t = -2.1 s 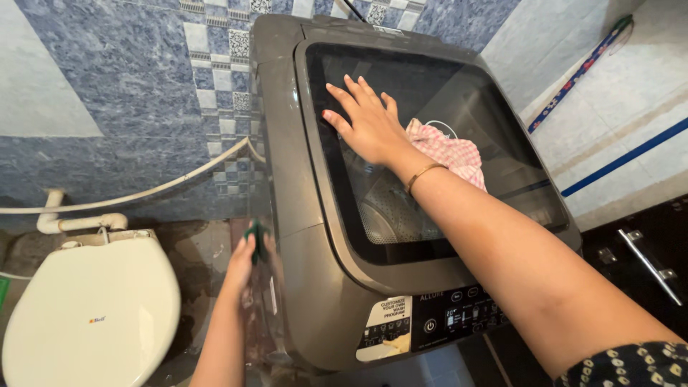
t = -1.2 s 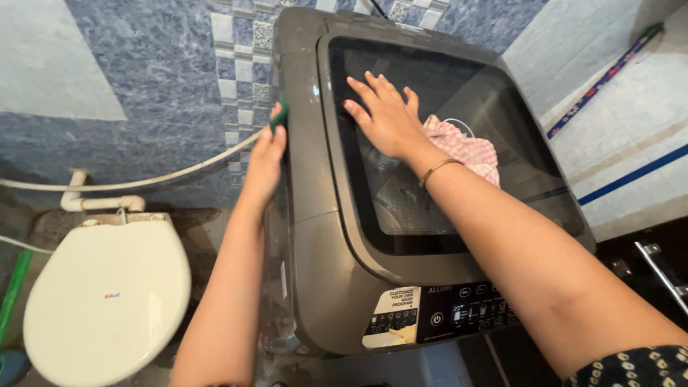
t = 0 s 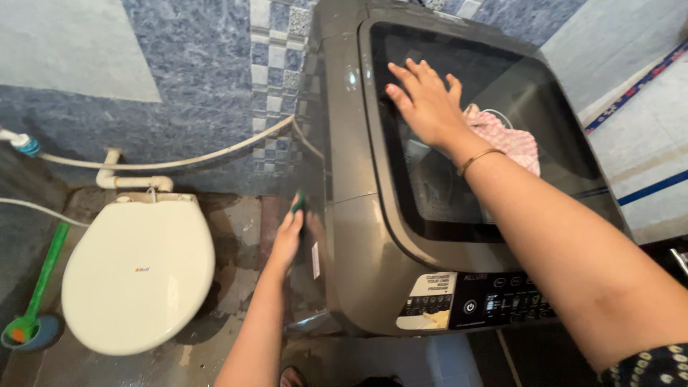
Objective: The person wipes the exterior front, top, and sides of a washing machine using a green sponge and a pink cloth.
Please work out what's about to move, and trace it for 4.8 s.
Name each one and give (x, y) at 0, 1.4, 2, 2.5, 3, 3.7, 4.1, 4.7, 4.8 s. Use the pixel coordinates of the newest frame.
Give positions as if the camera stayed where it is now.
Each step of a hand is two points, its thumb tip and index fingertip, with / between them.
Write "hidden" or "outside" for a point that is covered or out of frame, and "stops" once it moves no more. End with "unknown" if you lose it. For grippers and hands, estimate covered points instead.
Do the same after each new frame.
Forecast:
green sponge: (299, 206) (287, 239) (288, 203) (294, 232) (286, 194) (300, 117) (293, 223) (288, 196) (288, 216)
left hand: (299, 216)/(300, 201) (289, 249)/(290, 241) (288, 206)/(291, 197) (295, 244)/(293, 220) (289, 187)/(293, 190) (299, 125)/(298, 119) (289, 230)/(292, 213) (288, 184)/(292, 186) (286, 214)/(292, 209)

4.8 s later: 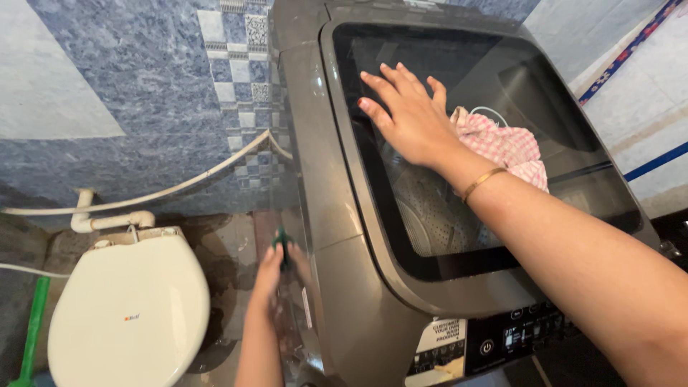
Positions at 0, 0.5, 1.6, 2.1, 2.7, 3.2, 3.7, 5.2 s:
green sponge: (281, 244) (270, 113) (273, 201) (282, 165) (287, 217) (275, 179) (287, 184) (304, 230)
left hand: (278, 243)/(284, 236) (270, 121)/(278, 117) (277, 191)/(280, 193) (285, 185)/(280, 163) (285, 234)/(283, 211) (274, 170)/(282, 170) (289, 207)/(284, 185) (303, 245)/(299, 211)

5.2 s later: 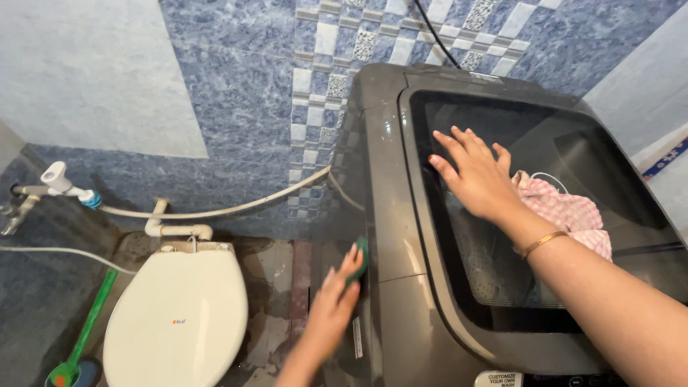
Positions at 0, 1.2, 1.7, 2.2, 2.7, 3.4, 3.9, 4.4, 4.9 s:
green sponge: (359, 260) (352, 143) (349, 252) (339, 145) (336, 263) (342, 233) (350, 133) (344, 268) (337, 154)
left hand: (357, 273)/(357, 242) (353, 160)/(350, 142) (348, 268)/(346, 241) (342, 153)/(344, 149) (336, 271)/(336, 250) (337, 255)/(337, 234) (351, 148)/(349, 131) (344, 279)/(343, 252) (335, 159)/(341, 161)

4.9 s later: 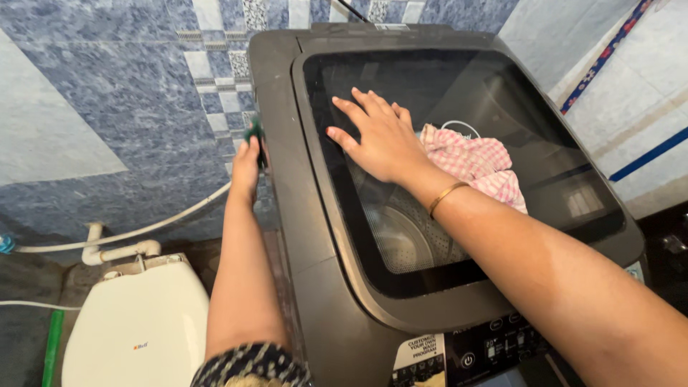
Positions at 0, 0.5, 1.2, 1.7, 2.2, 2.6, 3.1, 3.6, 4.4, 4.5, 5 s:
green sponge: (255, 137) (273, 232) (259, 198) (258, 144) (258, 144) (257, 167) (260, 122) (259, 173) (261, 180) (260, 161) (260, 235)
left hand: (253, 143)/(263, 143) (270, 237)/(274, 226) (258, 203)/(263, 194) (259, 160)/(260, 145) (261, 158)/(261, 139) (263, 175)/(269, 165) (261, 143)/(262, 125) (262, 185)/(262, 168) (264, 199)/(264, 180) (259, 187)/(258, 165) (260, 235)/(267, 226)
right hand: (333, 135)/(339, 100) (331, 130)/(338, 95) (341, 124)/(346, 86) (342, 121)/(347, 85) (338, 124)/(343, 89) (337, 131)/(341, 97) (336, 132)/(340, 98) (331, 136)/(336, 102) (327, 136)/(332, 102) (324, 137)/(329, 104) (320, 137)/(326, 105)

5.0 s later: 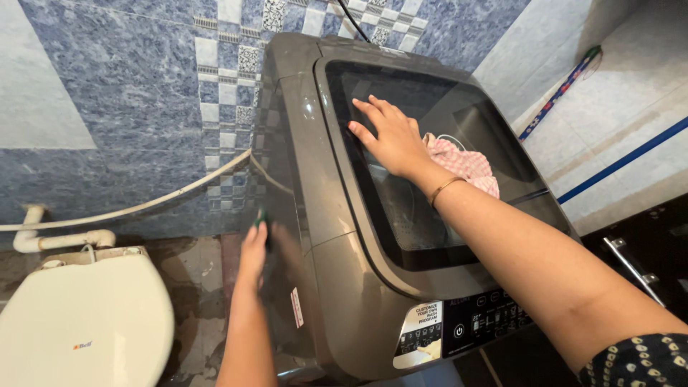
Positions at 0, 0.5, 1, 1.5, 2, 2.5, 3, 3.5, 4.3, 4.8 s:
green sponge: (261, 224) (260, 178) (281, 158) (261, 217) (268, 104) (274, 213) (262, 154) (285, 167) (278, 221) (258, 139)
left hand: (263, 223)/(267, 216) (262, 182)/(267, 182) (281, 178)/(276, 158) (262, 220)/(263, 211) (265, 112)/(269, 108) (270, 226)/(267, 207) (259, 159)/(267, 162) (284, 188)/(278, 164) (279, 240)/(273, 219) (257, 151)/(260, 146)

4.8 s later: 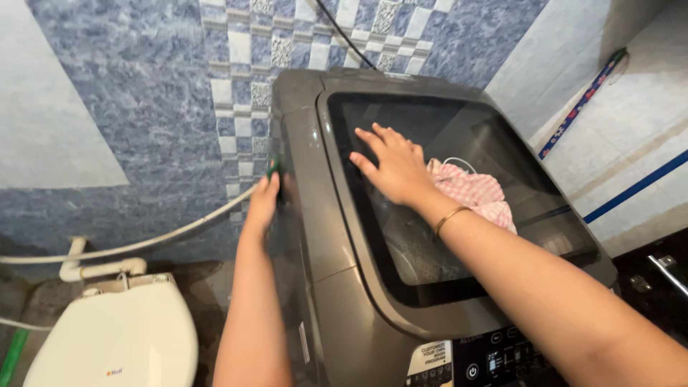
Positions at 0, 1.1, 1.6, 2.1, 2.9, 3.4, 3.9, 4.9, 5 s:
green sponge: (273, 169) (459, 203) (680, 51) outside outside hidden hidden hidden hidden
pink checkered cloth: (474, 193) (474, 193) (381, 196) (401, 190) (438, 180) (316, 179) (317, 209) (305, 212) (311, 259)
left hand: (275, 179)/(279, 173) (420, 203)/(427, 191) (378, 207)/(397, 186) unknown
right hand: (355, 160)/(360, 131) (440, 214)/(436, 201) (639, 78)/(649, 67) outside outside (453, 139)/(442, 108) (454, 139)/(446, 110) (407, 190)/(397, 158) (404, 192)/(394, 161)

